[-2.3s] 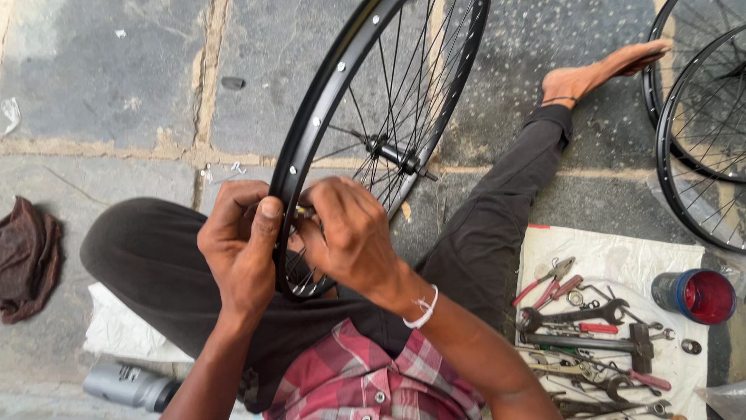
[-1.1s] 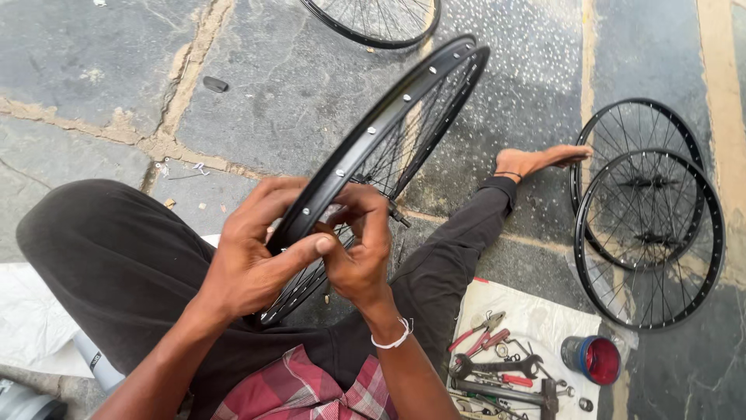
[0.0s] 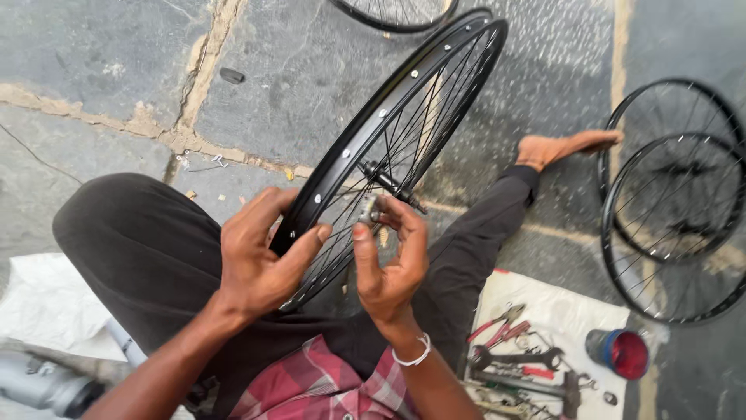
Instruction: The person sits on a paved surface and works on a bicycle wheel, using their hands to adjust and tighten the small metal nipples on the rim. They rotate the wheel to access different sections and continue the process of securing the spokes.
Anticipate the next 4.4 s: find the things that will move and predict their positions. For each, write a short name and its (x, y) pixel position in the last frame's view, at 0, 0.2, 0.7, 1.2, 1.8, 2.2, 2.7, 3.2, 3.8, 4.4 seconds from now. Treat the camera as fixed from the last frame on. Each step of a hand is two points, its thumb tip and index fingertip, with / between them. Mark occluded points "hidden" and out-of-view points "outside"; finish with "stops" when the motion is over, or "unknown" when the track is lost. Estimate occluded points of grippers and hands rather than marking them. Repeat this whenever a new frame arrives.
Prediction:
black spoked bicycle wheel: (387, 169) (392, 179) (386, 186) (386, 183) (393, 183) (387, 185) (396, 184) (390, 178) (393, 177) (375, 194)
small round metal spoke wrench: (369, 211) (349, 211) (313, 224) (314, 216) (318, 229) (323, 225) (305, 233) (320, 223) (329, 223) (337, 223)
left hand: (324, 227)/(310, 199) (316, 249)/(294, 206) (302, 250)/(284, 221) (313, 241)/(304, 190) (310, 252)/(305, 211) (317, 233)/(313, 179) (299, 255)/(280, 217) (318, 235)/(298, 207) (344, 242)/(322, 199) (332, 235)/(315, 183)
right hand: (363, 227)/(387, 203) (341, 223)/(355, 197) (313, 246)/(314, 201) (311, 219)/(330, 205) (309, 237)/(325, 205) (317, 232)/(323, 211) (301, 266)/(314, 215) (313, 228)/(330, 207) (345, 242)/(334, 196) (325, 240)/(337, 225)

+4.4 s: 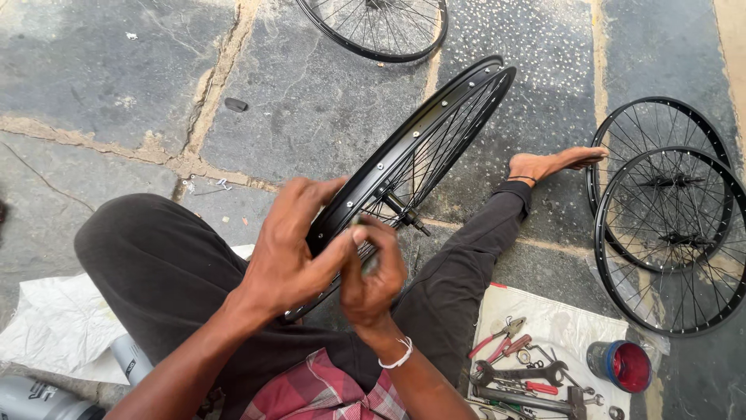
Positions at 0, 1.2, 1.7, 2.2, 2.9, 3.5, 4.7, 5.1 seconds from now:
black spoked bicycle wheel: (399, 192) (409, 190) (413, 192) (412, 185) (413, 187) (413, 189) (416, 187) (408, 173)
small round metal spoke wrench: (360, 222) (340, 229) (341, 233) (345, 219) (339, 215) (327, 215) (348, 222) (383, 217)
left hand: (356, 232)/(341, 181) (328, 248)/(326, 205) (333, 250)/(324, 203) (325, 243)/(325, 223) (337, 225)/(323, 171) (325, 240)/(308, 204) (349, 236)/(333, 201) (352, 224)/(341, 191)
right hand: (348, 238)/(360, 224) (344, 246)/(351, 225) (345, 225)/(352, 208) (337, 245)/(352, 239) (322, 240)/(343, 222) (326, 252)/(318, 198) (337, 227)/(358, 208) (369, 231)/(402, 211)

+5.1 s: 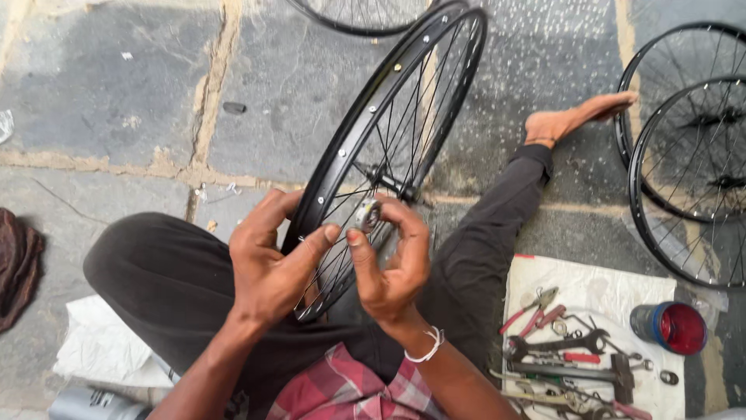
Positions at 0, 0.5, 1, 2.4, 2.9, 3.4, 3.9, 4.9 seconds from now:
black spoked bicycle wheel: (387, 166) (396, 167) (388, 178) (390, 148) (450, 135) (428, 148) (426, 141) (419, 140)
small round metal spoke wrench: (367, 215) (347, 202) (368, 215) hidden (399, 191) (348, 175) (348, 176) (375, 183)
left hand: (335, 227)/(320, 194) (322, 234)/(298, 192) (357, 234)/(336, 203) (373, 198)/(375, 162) (378, 205)/(370, 162) (334, 192)/(321, 165) (333, 188)/(315, 164) (343, 182)/(328, 142)
right hand: (355, 231)/(386, 206) (336, 215)/(347, 187) (352, 219)/(364, 200) (423, 210)/(422, 200) (388, 201)/(407, 177) (346, 201)/(331, 162) (351, 197)/(357, 163) (366, 196)/(381, 182)

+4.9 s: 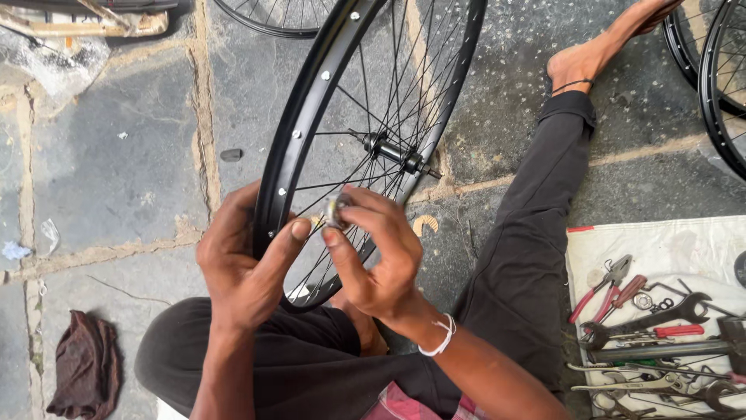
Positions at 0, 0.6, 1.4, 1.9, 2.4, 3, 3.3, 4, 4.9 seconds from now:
black spoked bicycle wheel: (378, 145) (370, 153) (368, 159) (366, 174) (361, 170) (360, 176) stops
small round metal spoke wrench: (337, 211) (301, 199) (302, 210) (313, 233) (285, 203) (295, 220) (290, 206) (323, 206) (297, 214)
left hand: (303, 219)/(278, 180) (297, 228)/(281, 209) (304, 246)/(292, 213) (296, 244)/(266, 186) (283, 242)/(252, 196) (292, 245)/(262, 202) (290, 251)/(275, 202) (298, 264)/(275, 217) (299, 244)/(290, 214)
right hand: (330, 229)/(343, 207) (298, 227)/(298, 191) (302, 239)/(309, 214) (311, 242)/(310, 227) (298, 243)/(284, 190) (284, 217)/(296, 200) (272, 223)/(289, 192) (311, 231)/(327, 193) (292, 247)/(304, 236)

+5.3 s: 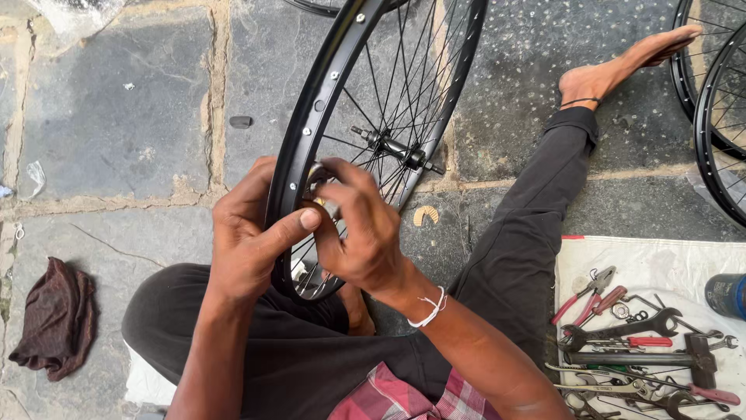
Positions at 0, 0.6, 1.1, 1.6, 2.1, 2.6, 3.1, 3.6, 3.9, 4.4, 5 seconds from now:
black spoked bicycle wheel: (380, 142) (397, 139) (401, 148) (404, 122) (406, 122) (387, 112) (369, 129) (353, 113) (343, 125) (370, 125) (316, 114)
small round metal spoke wrench: (318, 178) (322, 191) (360, 196) (346, 182) (331, 167) (349, 180) (388, 174) (426, 169) hidden hidden hidden
left hand: (319, 214)/(313, 168) (318, 219)/(312, 181) (344, 208)/(334, 172) (340, 205)/(303, 159) (331, 193)/(316, 158) (341, 182)/(314, 154) (359, 203)/(344, 160) (364, 196)/(353, 161) (358, 194)/(329, 143) (381, 199)/(353, 176) (344, 191)/(295, 124)
right hand: (309, 201)/(322, 182) (321, 210)/(322, 170) (354, 206)/(363, 190) (343, 211)/(330, 162) (323, 189)/(335, 168) (321, 169)/(347, 156) (359, 178)/(347, 138) (424, 192)/(430, 169) (423, 168)/(426, 136) (407, 186)/(401, 133) (369, 202)/(383, 172)

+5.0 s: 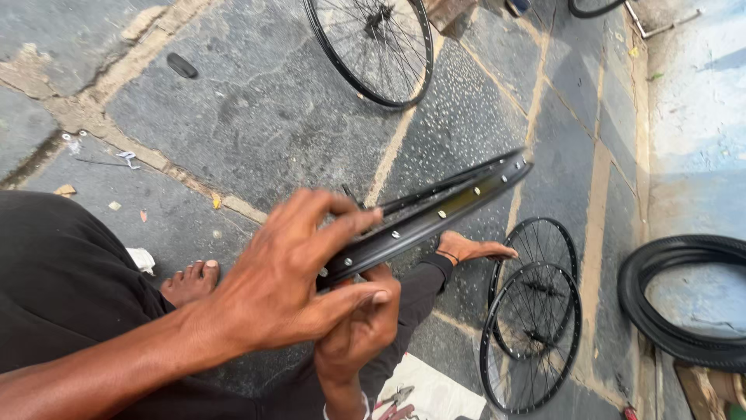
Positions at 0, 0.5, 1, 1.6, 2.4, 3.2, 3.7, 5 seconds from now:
left hand: (375, 294)/(371, 214) (380, 280)/(366, 218) (368, 270)/(337, 231) (368, 286)/(373, 218) (373, 290)/(381, 228) (380, 286)/(379, 243) (376, 280)/(378, 238) (378, 290)/(390, 249)
right hand: (353, 297)/(358, 269) (384, 276)/(388, 215) (385, 241)/(371, 217) (380, 245)/(396, 232) (364, 243)/(396, 235) (386, 269)/(398, 238) (377, 264)/(387, 251) (364, 256)/(397, 251)

